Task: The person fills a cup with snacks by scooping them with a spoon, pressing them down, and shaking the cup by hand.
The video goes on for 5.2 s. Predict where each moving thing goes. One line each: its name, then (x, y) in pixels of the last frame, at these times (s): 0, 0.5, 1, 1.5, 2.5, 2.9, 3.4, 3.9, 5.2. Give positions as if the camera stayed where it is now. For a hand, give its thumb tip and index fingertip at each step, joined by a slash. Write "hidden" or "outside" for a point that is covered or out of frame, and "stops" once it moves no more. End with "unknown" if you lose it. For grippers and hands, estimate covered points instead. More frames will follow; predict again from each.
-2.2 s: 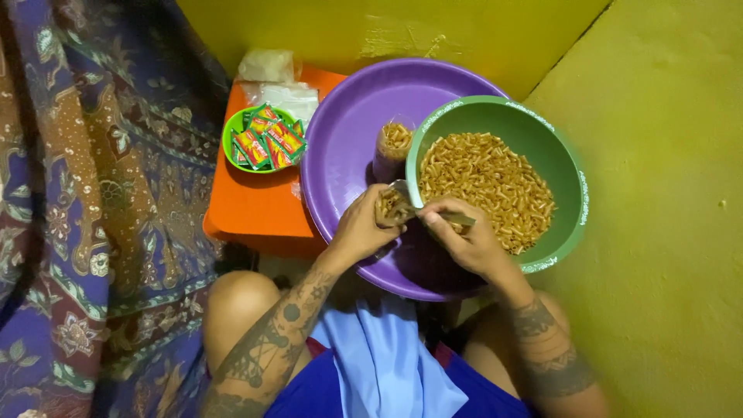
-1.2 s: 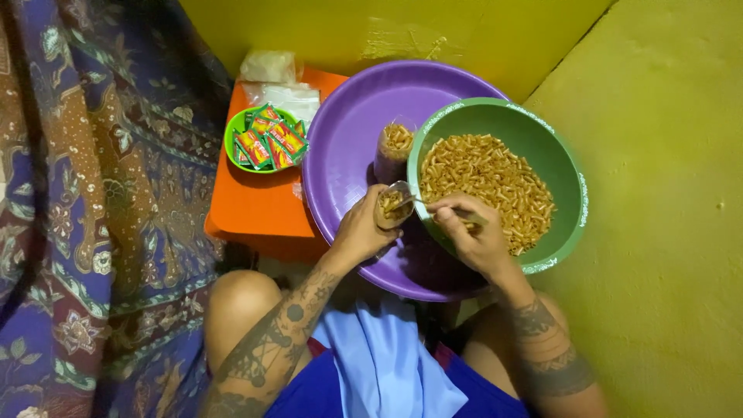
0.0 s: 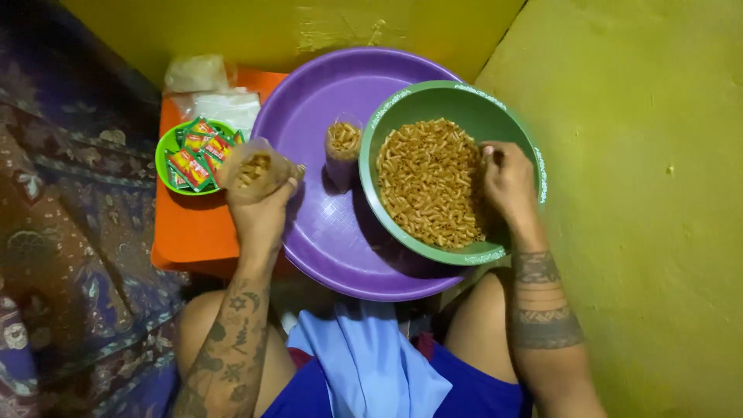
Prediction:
clear plastic cup of snacks: (254, 171) (302, 189) (343, 207) (364, 232) (345, 206) (346, 211) stops
metal spoon: (485, 151) (461, 160) (469, 159) (426, 181) (382, 226) (384, 214) (382, 219) (380, 217) (391, 213)
left hand: (306, 180)/(281, 161) (332, 203)/(300, 171) (373, 234)/(354, 194) (375, 261)/(366, 227) (359, 229)/(350, 191) (360, 227)/(353, 196) (359, 242)/(347, 189) (353, 241)/(348, 201) (353, 245)/(346, 195)
right hand: (486, 149)/(481, 148) (452, 157)/(439, 162) (488, 148)/(471, 152) (444, 163)/(428, 175) (382, 233)/(371, 227) (384, 218)/(376, 215) (376, 222)/(365, 219) (379, 218)/(371, 219) (378, 215)/(373, 214)

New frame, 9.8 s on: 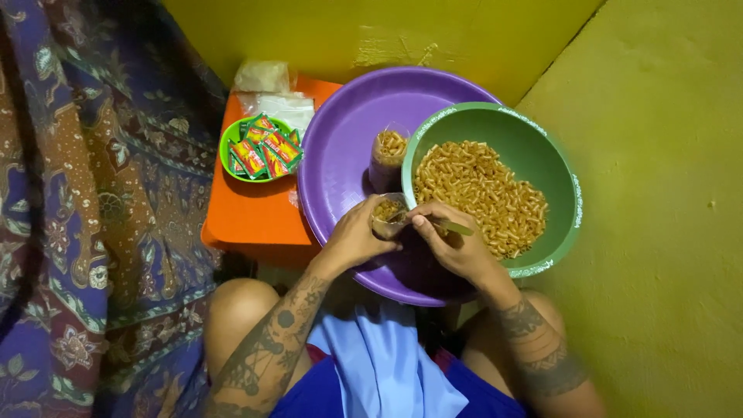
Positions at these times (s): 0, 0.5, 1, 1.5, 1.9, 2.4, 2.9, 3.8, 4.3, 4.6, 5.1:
clear plastic cup of snacks: (389, 216) (389, 214) (390, 213) (392, 214) (393, 213) (383, 205) (356, 181) (386, 207) (401, 227) (387, 208) (387, 210)
metal spoon: (430, 219) (430, 219) (433, 217) (468, 189) (521, 192) (507, 185) (530, 170) (517, 170) (460, 195) (440, 209) (429, 220)
left hand: (396, 250)/(389, 202) (397, 247)/(390, 203) (394, 244)/(388, 204) (398, 247)/(391, 203) (397, 246)/(391, 204) (386, 236)/(381, 195) (373, 201)/(351, 168) (403, 241)/(396, 199) (415, 257)/(411, 213) (399, 239)/(391, 199) (398, 236)/(389, 197)
right hand: (416, 217)/(409, 215) (416, 214)/(406, 212) (419, 215)/(409, 213) (471, 186)/(455, 186) (517, 180)/(518, 208) (504, 175)/(495, 208) (539, 157)/(516, 171) (524, 155)/(501, 172) (458, 182)/(442, 202) (436, 206)/(422, 203) (412, 218)/(403, 213)

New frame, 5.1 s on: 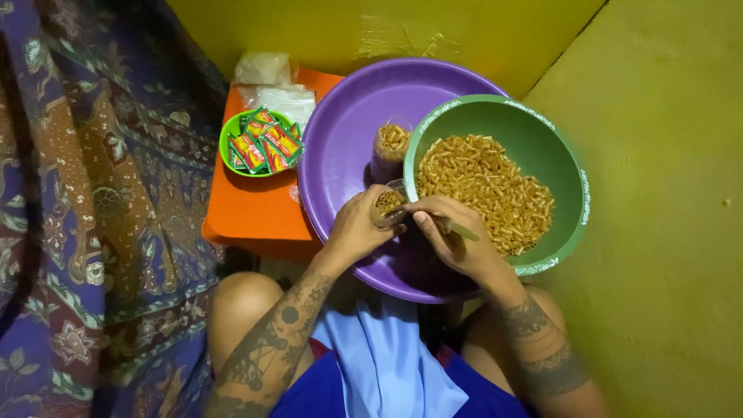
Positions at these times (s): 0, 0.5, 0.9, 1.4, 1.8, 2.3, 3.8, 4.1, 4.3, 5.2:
clear plastic cup of snacks: (390, 206) (392, 208) (392, 207) (393, 207) (390, 207) (391, 205) (391, 210) (359, 182) (352, 175) (362, 179)
metal spoon: (432, 216) (420, 221) (432, 221) (435, 220) (423, 222) (423, 220) (466, 189) (530, 173) (532, 177) (525, 174)
left hand: (401, 232)/(392, 192) (397, 237)/(395, 195) (401, 231)/(396, 194) (399, 227)/(395, 192) (404, 233)/(399, 194) (395, 229)/(391, 187) (396, 240)/(396, 200) (366, 209)/(356, 172) (364, 202)/(346, 164) (380, 208)/(364, 169)
right hand: (415, 213)/(406, 209) (404, 222)/(399, 219) (411, 214)/(405, 212) (412, 215)/(401, 210) (407, 215)/(396, 211) (409, 219)/(398, 215) (454, 184)/(442, 180) (523, 171)/(514, 166) (542, 172)/(535, 166) (561, 162)/(544, 164)

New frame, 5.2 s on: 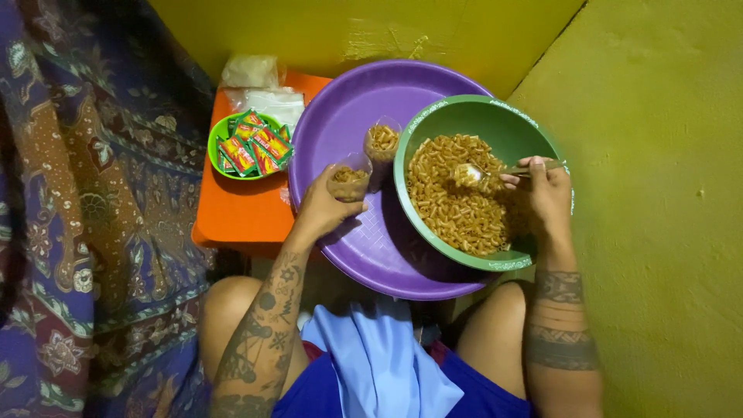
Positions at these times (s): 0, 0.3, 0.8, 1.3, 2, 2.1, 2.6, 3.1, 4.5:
clear plastic cup of snacks: (349, 181) (368, 198) (383, 229) (376, 205) (381, 210) (383, 211) (382, 216) stops
metal spoon: (509, 172) (501, 176) (490, 175) (483, 176) (483, 175) (482, 176) (478, 175) (475, 176) (471, 178)
left hand: (368, 209)/(351, 172) (380, 235)/(373, 194) (388, 263)/(395, 220) (391, 238)/(386, 192) (388, 243)/(388, 201) (390, 243)/(388, 202) (397, 247)/(393, 203) (396, 244)/(391, 211) (387, 252)/(391, 223)
right hand: (542, 159)/(527, 162) (530, 162)/(516, 169) (523, 160)/(510, 166) (515, 160)/(503, 166) (515, 159)/(502, 166) (514, 159)/(501, 167) (512, 160)/(499, 166) (508, 160)/(493, 167) (505, 161)/(491, 169)

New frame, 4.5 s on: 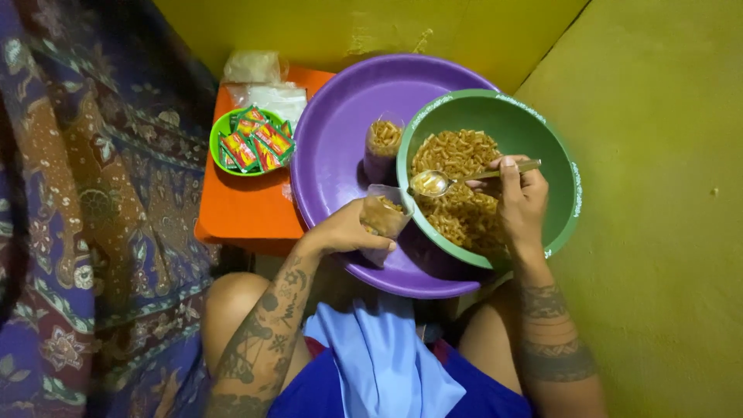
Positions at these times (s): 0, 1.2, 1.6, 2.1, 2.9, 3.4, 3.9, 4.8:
metal spoon: (476, 175) (416, 216) (419, 212) (416, 214) (419, 209) (421, 210) (418, 219) (413, 227)
left hand: (390, 250)/(394, 221) (405, 239)/(399, 199) (390, 241)/(390, 194) (385, 233)/(383, 195) (385, 213)/(380, 195) (372, 199)/(370, 201) (373, 193)/(373, 197) (374, 238)/(381, 212)
right hand: (511, 158)/(496, 167) (409, 217)/(401, 213) (411, 216)/(404, 213) (403, 216)/(396, 211) (407, 208)/(399, 204) (411, 209)/(402, 206) (397, 213)/(386, 210) (398, 224)/(383, 215)

